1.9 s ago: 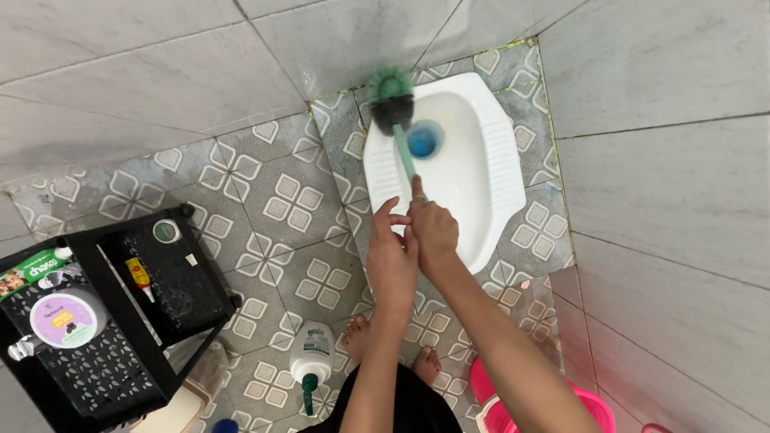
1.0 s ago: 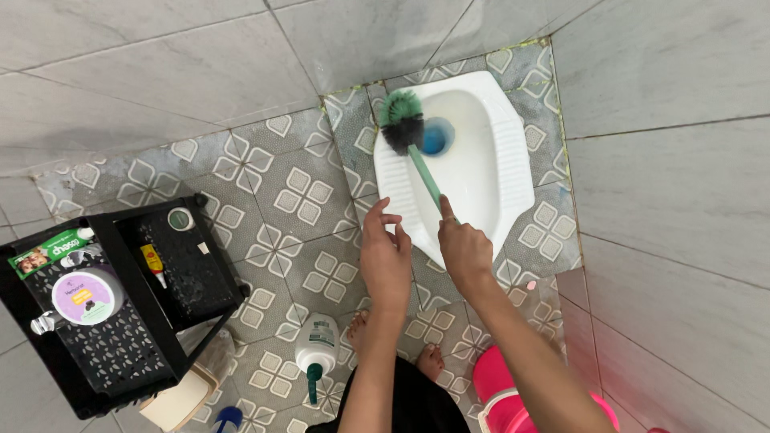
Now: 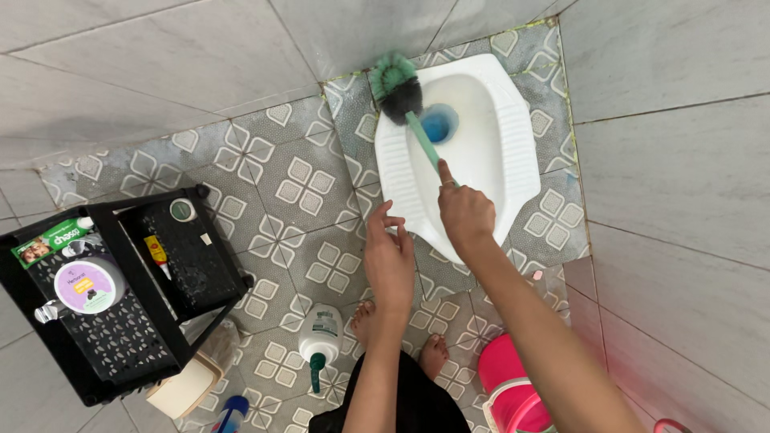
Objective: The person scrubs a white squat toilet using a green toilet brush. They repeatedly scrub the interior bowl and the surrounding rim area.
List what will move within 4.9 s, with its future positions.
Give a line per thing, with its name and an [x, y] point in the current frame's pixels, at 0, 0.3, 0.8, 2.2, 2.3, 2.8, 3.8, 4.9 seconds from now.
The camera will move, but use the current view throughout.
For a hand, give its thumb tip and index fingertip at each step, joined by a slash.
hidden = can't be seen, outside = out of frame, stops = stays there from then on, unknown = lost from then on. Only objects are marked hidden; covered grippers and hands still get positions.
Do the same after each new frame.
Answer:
green toilet brush: [419, 130] [425, 116] [426, 117] [471, 106] [491, 99] [490, 103] [526, 193] [528, 187]
left hand: [402, 232]/[387, 205] [390, 235]/[377, 209] [393, 231]/[380, 206] [393, 228]/[377, 199] [393, 229]/[378, 200] [400, 232]/[385, 203] [457, 266]/[448, 237] [464, 275]/[454, 251]
right hand: [444, 190]/[446, 159] [449, 176]/[453, 148] [454, 176]/[457, 146] [495, 158]/[499, 135] [515, 151]/[518, 134] [501, 157]/[509, 136] [535, 255]/[543, 229] [534, 243]/[545, 218]

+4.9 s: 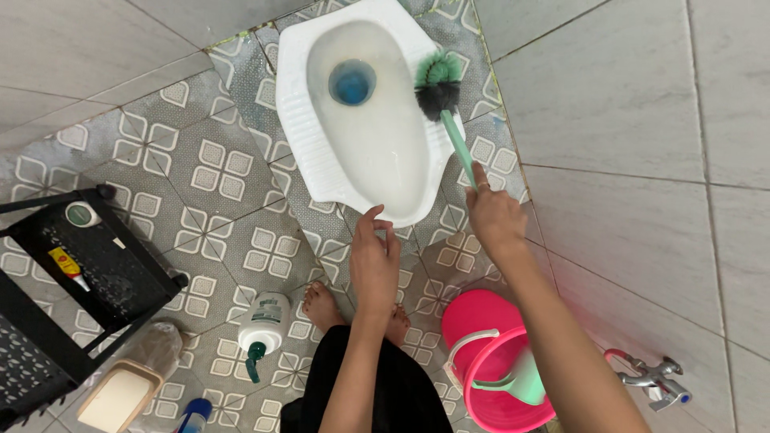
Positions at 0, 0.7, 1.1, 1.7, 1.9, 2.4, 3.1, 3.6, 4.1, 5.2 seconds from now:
green toilet brush: [454, 130] [460, 120] [471, 137] [464, 128] [466, 112] [470, 130] [466, 139] [461, 171] [463, 164] [477, 108]
left hand: [391, 232]/[378, 208] [384, 229]/[374, 211] [377, 226]/[370, 206] [370, 226]/[365, 208] [372, 223]/[364, 206] [369, 225]/[362, 206] [382, 232]/[371, 213] [387, 234]/[377, 213] [387, 236]/[375, 216] [383, 227]/[371, 205]
right hand: [467, 188]/[477, 161] [490, 170]/[498, 167] [499, 185]/[508, 185] [488, 180]/[494, 181] [489, 165]/[496, 166] [489, 186]/[496, 187] [485, 196]/[493, 200] [481, 230]/[487, 231] [484, 224]/[489, 227] [500, 160]/[510, 178]

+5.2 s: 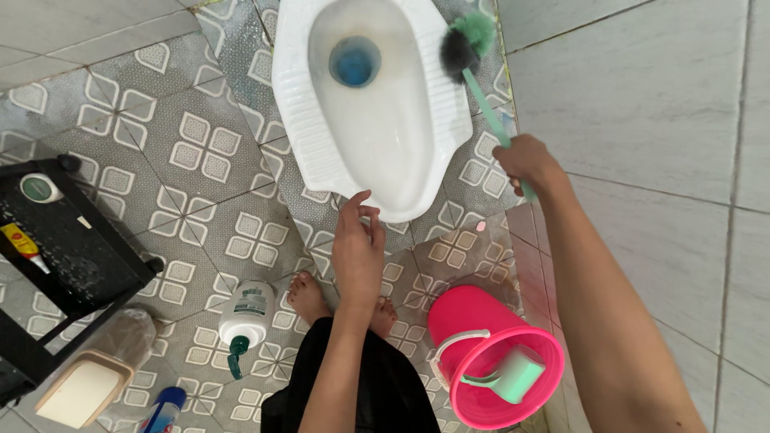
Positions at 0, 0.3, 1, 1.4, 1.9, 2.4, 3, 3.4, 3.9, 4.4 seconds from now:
green toilet brush: [479, 94] [479, 131] [484, 125] [479, 120] [464, 195] [459, 191] [452, 193] [441, 206] [433, 212] [442, 188]
left hand: [376, 219]/[365, 195] [378, 220]/[366, 194] [378, 221]/[368, 195] [383, 222]/[371, 198] [396, 247]/[384, 224] [455, 235]/[437, 223] [435, 225]/[418, 198] [441, 239]/[432, 236] [435, 254]/[423, 257] [447, 230]/[431, 232]
right hand: [500, 151]/[509, 171] [497, 185]/[505, 200] [500, 171]/[515, 181] [486, 175]/[500, 185] [460, 249]/[470, 254] [447, 251]/[450, 243] [440, 249]/[450, 254] [432, 269]/[442, 266] [424, 283]/[434, 276] [427, 252]/[439, 245]

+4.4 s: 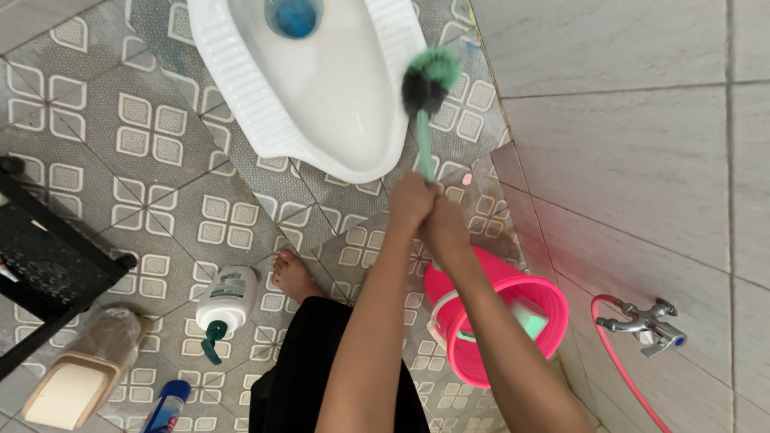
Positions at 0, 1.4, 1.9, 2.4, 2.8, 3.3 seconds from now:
green toilet brush: [423, 138] [428, 136] [414, 170] [430, 110] [419, 146] [419, 142]
left hand: [436, 184]/[422, 189] [439, 178]/[423, 183] [427, 217]/[416, 216] [441, 150]/[427, 157] [431, 192]/[417, 194] [431, 187]/[420, 189]
right hand: [416, 209]/[428, 199] [419, 198]/[430, 190] [408, 238]/[419, 230] [420, 178]/[432, 175] [409, 215]/[419, 208] [412, 213]/[422, 206]

